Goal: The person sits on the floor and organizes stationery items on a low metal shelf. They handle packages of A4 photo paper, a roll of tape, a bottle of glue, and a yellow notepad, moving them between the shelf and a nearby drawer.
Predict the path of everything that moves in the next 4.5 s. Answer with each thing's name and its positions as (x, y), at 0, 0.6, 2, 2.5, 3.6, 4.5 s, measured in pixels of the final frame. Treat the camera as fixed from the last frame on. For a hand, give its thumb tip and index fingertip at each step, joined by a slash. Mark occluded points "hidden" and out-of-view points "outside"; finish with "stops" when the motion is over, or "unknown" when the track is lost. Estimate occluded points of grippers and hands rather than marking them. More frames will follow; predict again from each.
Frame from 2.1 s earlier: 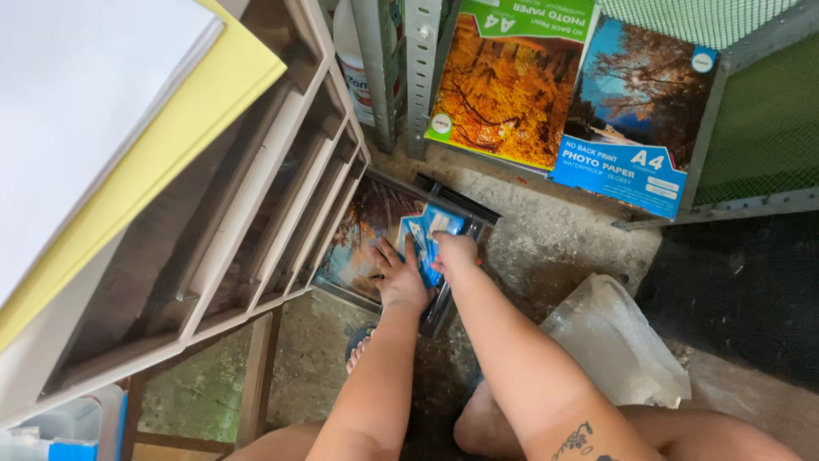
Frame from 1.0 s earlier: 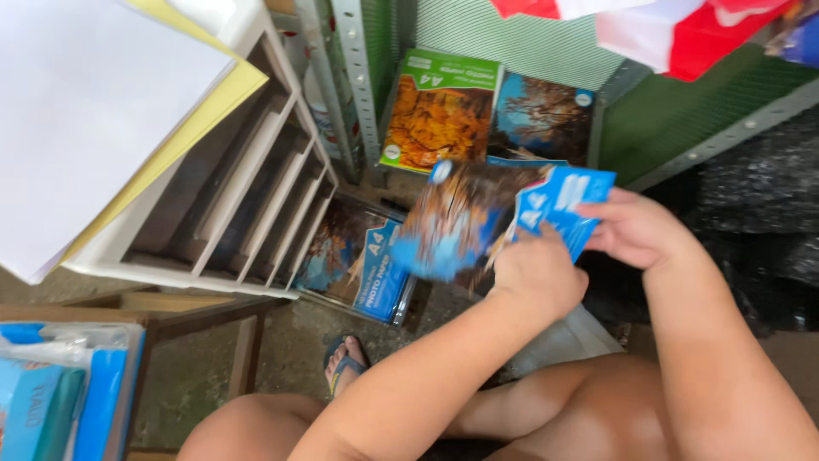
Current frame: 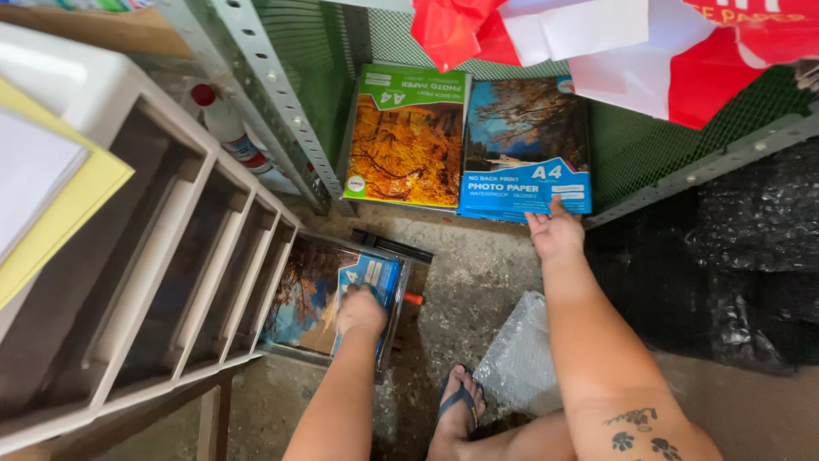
blue A4 photo paper pack: (526, 146) (516, 150) (519, 169) (519, 169) (519, 169) hidden
blue A4 photo paper pack: (330, 297) (328, 296) (331, 293) (339, 293) (550, 107) (522, 164)
left hand: (371, 304)/(367, 297) (360, 306)/(355, 286) (343, 303)/(313, 307) (351, 342)/(351, 337) (497, 128)/(474, 103) (479, 209)/(474, 189)
right hand: (558, 199)/(567, 200) (536, 207)/(539, 226) (360, 264)/(376, 251) (379, 243)/(383, 223) (617, 137)/(636, 135) (553, 209)/(553, 217)

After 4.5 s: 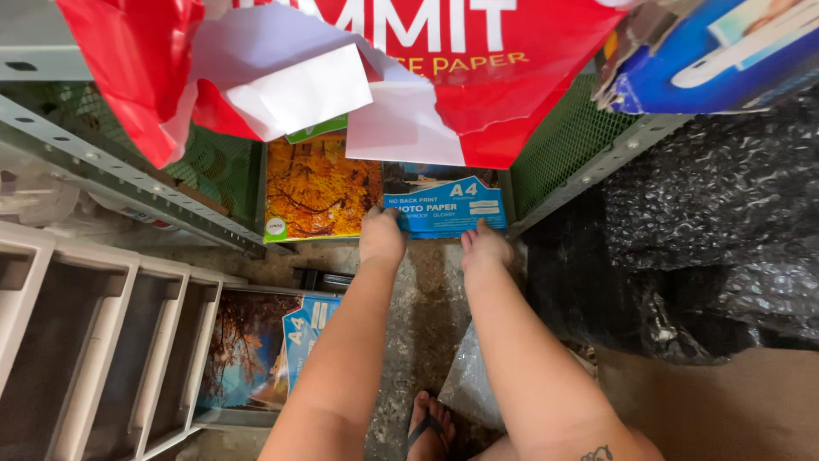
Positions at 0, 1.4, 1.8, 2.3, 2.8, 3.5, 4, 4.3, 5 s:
blue A4 photo paper pack: (442, 179) (437, 156) (437, 156) (437, 156) (437, 156) (437, 156) (437, 156) hidden hidden
blue A4 photo paper pack: (269, 348) (257, 356) (270, 353) (255, 346) (251, 353) (297, 345) (411, 165) (432, 151) (441, 164)
left hand: (404, 234)/(396, 214) (284, 369)/(284, 377) (308, 370)/(274, 361) (318, 380)/(260, 361) (262, 354)/(253, 359) (320, 389)/(338, 390) (375, 236)/(362, 232) (370, 204)/(364, 207) (390, 218)/(386, 219)
right hand: (482, 220)/(486, 226) (290, 320)/(314, 314) (303, 333)/(335, 312) (302, 315)/(342, 301) (287, 299)/(297, 283) (348, 265)/(346, 243) (495, 167)/(503, 162) (485, 182)/(495, 183) (475, 195)/(498, 192)

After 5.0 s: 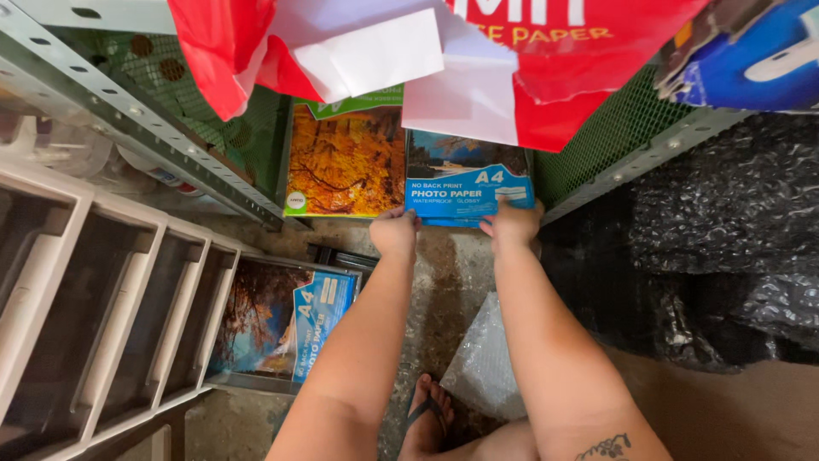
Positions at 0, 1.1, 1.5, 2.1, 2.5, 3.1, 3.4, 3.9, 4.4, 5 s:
blue A4 photo paper pack: (282, 320) (282, 320) (281, 319) (280, 319) (275, 319) (270, 330) (347, 339) (429, 177) (479, 147) (477, 157)
left hand: (412, 210)/(408, 211) (317, 260)/(311, 263) (317, 353)/(281, 326) (338, 366)/(283, 332) (334, 355)/(277, 331) (309, 345)/(287, 329) (429, 369)/(390, 359) (406, 257)/(398, 236) (434, 197)/(408, 192) (436, 218)/(417, 190)
right hand: (500, 195)/(524, 193) (454, 234)/(453, 235) (314, 312)/(340, 295) (287, 311)/(330, 311) (310, 298)/(340, 302) (315, 301)/(334, 280) (411, 289)/(435, 252) (533, 216)/(542, 208) (522, 192)/(542, 186) (516, 216)/(517, 218)

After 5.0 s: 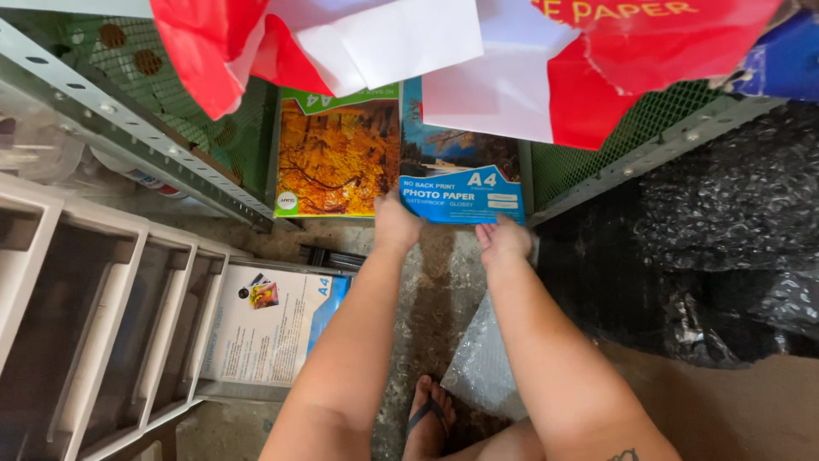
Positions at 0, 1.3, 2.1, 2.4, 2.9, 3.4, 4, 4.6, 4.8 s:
blue A4 photo paper pack: (461, 156) (472, 131) (472, 131) (472, 131) (472, 131) (472, 131) (472, 131) hidden hidden
blue A4 photo paper pack with white back: (275, 327) (270, 321) (272, 321) (269, 323) (260, 326) (342, 351) (480, 181) (467, 165) (471, 162)
left hand: (421, 219)/(401, 191) (315, 338)/(295, 321) (294, 351)/(276, 331) (293, 348)/(278, 327) (304, 331)/(285, 313) (383, 324)/(371, 300) (455, 170)/(477, 176) (433, 235)/(402, 199) (437, 230)/(408, 195)
right hand: (501, 214)/(502, 217) (324, 274)/(326, 272) (302, 321)/(334, 316) (304, 323)/(329, 315) (288, 320)/(302, 300) (400, 320)/(392, 276) (549, 221)/(503, 194) (460, 235)/(440, 208) (473, 223)/(447, 201)

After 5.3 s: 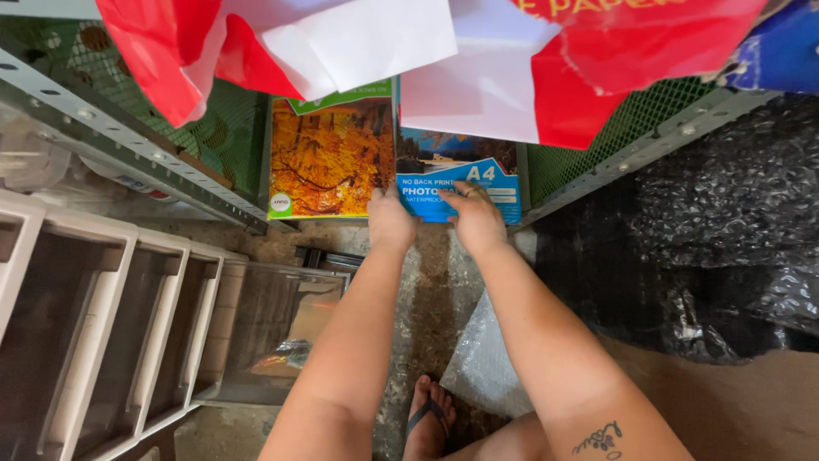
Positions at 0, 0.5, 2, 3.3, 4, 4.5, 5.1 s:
blue A4 photo paper pack with white back: (457, 154) (435, 157) (348, 252) stops
translucent plastic drawer: (271, 333) (271, 333) (207, 350) hidden hidden hidden hidden
translucent plastic drawer with yellow-edged pack: hidden hidden hidden (191, 354) (230, 371) (238, 369) (184, 434)
left hand: (419, 220)/(394, 186) (397, 256)/(382, 226) (228, 348)/(218, 329) (303, 404)/(314, 401) (273, 387)/(269, 383) (219, 383)/(172, 386) (195, 365)/(201, 353)
right hand: (452, 218)/(441, 193) (423, 223)/(428, 189) (400, 335)/(406, 317) (268, 331)/(266, 315) (337, 340)/(327, 337) (352, 342)/(343, 341) (354, 320)/(361, 310)

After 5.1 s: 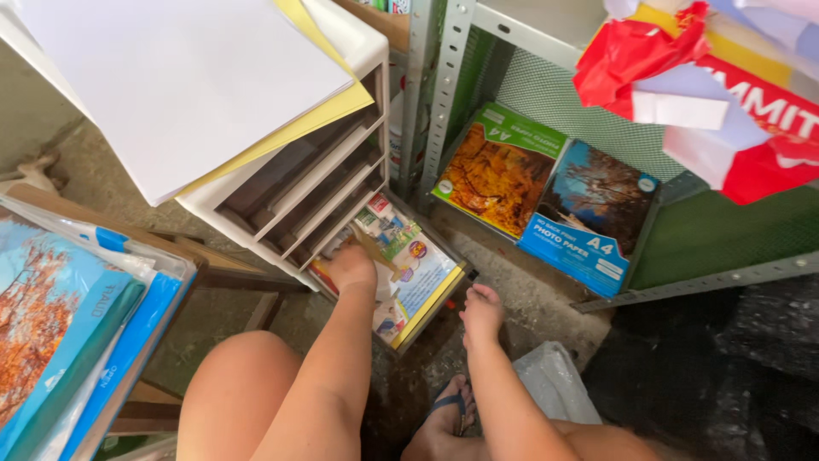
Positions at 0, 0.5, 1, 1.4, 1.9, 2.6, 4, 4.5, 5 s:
roll of tape: hidden (356, 251) (371, 266) (370, 272) (413, 217) outside hidden hidden hidden
roll of tape: hidden hidden hidden hidden hidden (368, 281) (378, 270) (369, 266) (397, 245)
small glue bottle: hidden hidden hidden hidden hidden hidden (404, 293) (412, 291) (423, 290)
left hand: (352, 255)/(354, 252) (365, 266)/(367, 269) (364, 276)/(354, 262) (351, 266)/(350, 257) (388, 214)/(386, 207) outside (383, 264)/(373, 254) (374, 277)/(363, 264) (395, 250)/(382, 231)
right hand: (469, 292)/(474, 289) (434, 273)/(437, 267) (385, 279)/(391, 258) (369, 298)/(390, 261) (402, 256)/(441, 198) (511, 3)/outside (396, 294)/(399, 270) (381, 299)/(385, 272) (399, 284)/(402, 273)

